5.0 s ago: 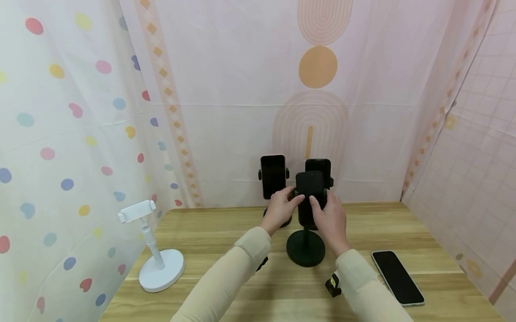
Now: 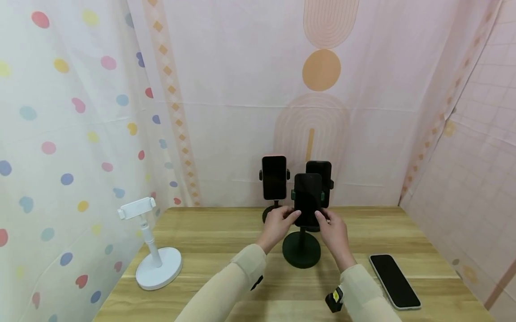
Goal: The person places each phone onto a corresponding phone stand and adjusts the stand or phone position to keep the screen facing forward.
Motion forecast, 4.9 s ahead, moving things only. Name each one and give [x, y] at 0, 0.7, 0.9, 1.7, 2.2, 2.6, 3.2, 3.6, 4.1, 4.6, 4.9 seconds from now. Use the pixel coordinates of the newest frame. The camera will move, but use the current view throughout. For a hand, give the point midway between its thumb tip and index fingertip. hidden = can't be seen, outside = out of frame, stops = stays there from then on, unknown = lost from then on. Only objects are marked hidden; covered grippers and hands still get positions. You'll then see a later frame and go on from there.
left hand: [287, 213] [277, 225] [272, 229] [244, 263] [214, 273] [192, 272] [166, 264] [152, 260] [141, 251] [143, 244] [145, 244]
right hand: [305, 208] [314, 224] [319, 231] [332, 265] [337, 269] [341, 272] [339, 273] stops

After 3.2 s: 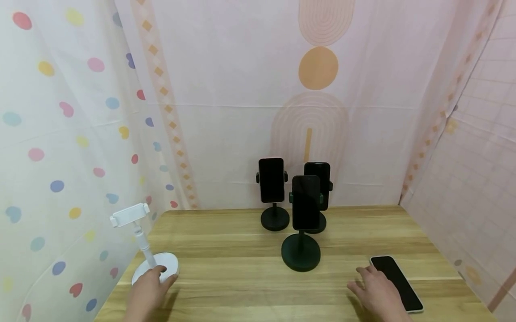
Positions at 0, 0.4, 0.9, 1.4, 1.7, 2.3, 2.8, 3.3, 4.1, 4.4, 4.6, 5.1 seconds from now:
white phone stand: [146, 249] [146, 249] [146, 249] [146, 249] [146, 250] [146, 249] [147, 248] [158, 246] [188, 241] [203, 239] [212, 237] [235, 235]
left hand: [162, 271] [147, 267] [136, 257] [139, 251] [140, 250] [140, 247] [140, 247] [152, 246] [182, 240] [196, 237] [205, 236] [227, 235]

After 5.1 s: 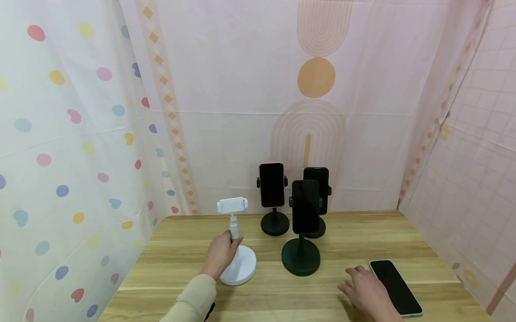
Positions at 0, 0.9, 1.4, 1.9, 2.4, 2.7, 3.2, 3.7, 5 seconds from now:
white phone stand: [235, 239] [259, 237] stops
left hand: [227, 238] [250, 236] [251, 235] [251, 235] [251, 235] [251, 236] [251, 236] [249, 240] [239, 245]
right hand: [329, 278] [326, 271] [321, 269] [318, 268] [317, 268] [318, 268] [320, 267] [321, 266] [324, 267]

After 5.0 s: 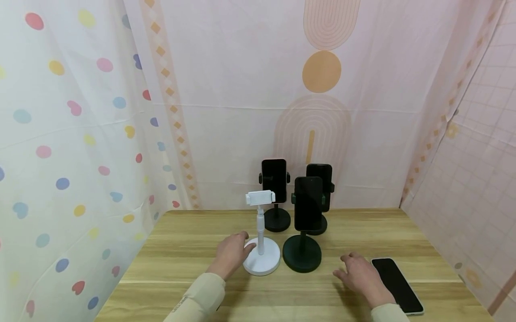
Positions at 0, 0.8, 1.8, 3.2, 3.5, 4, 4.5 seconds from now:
left hand: [240, 241] [235, 243] [231, 253] [228, 259] stops
right hand: [325, 265] [329, 265] [344, 266] [370, 279] [371, 283] [374, 287] [375, 288]

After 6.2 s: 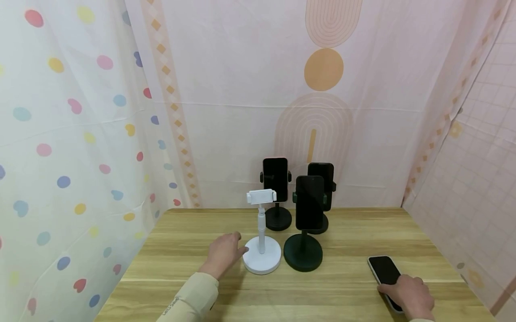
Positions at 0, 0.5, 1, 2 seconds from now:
phone in pale case: [393, 284] [386, 281] [379, 277] [365, 267]
left hand: [232, 244] [234, 231] [235, 218] [246, 197]
right hand: [374, 286] [369, 285] [363, 281] [351, 273]

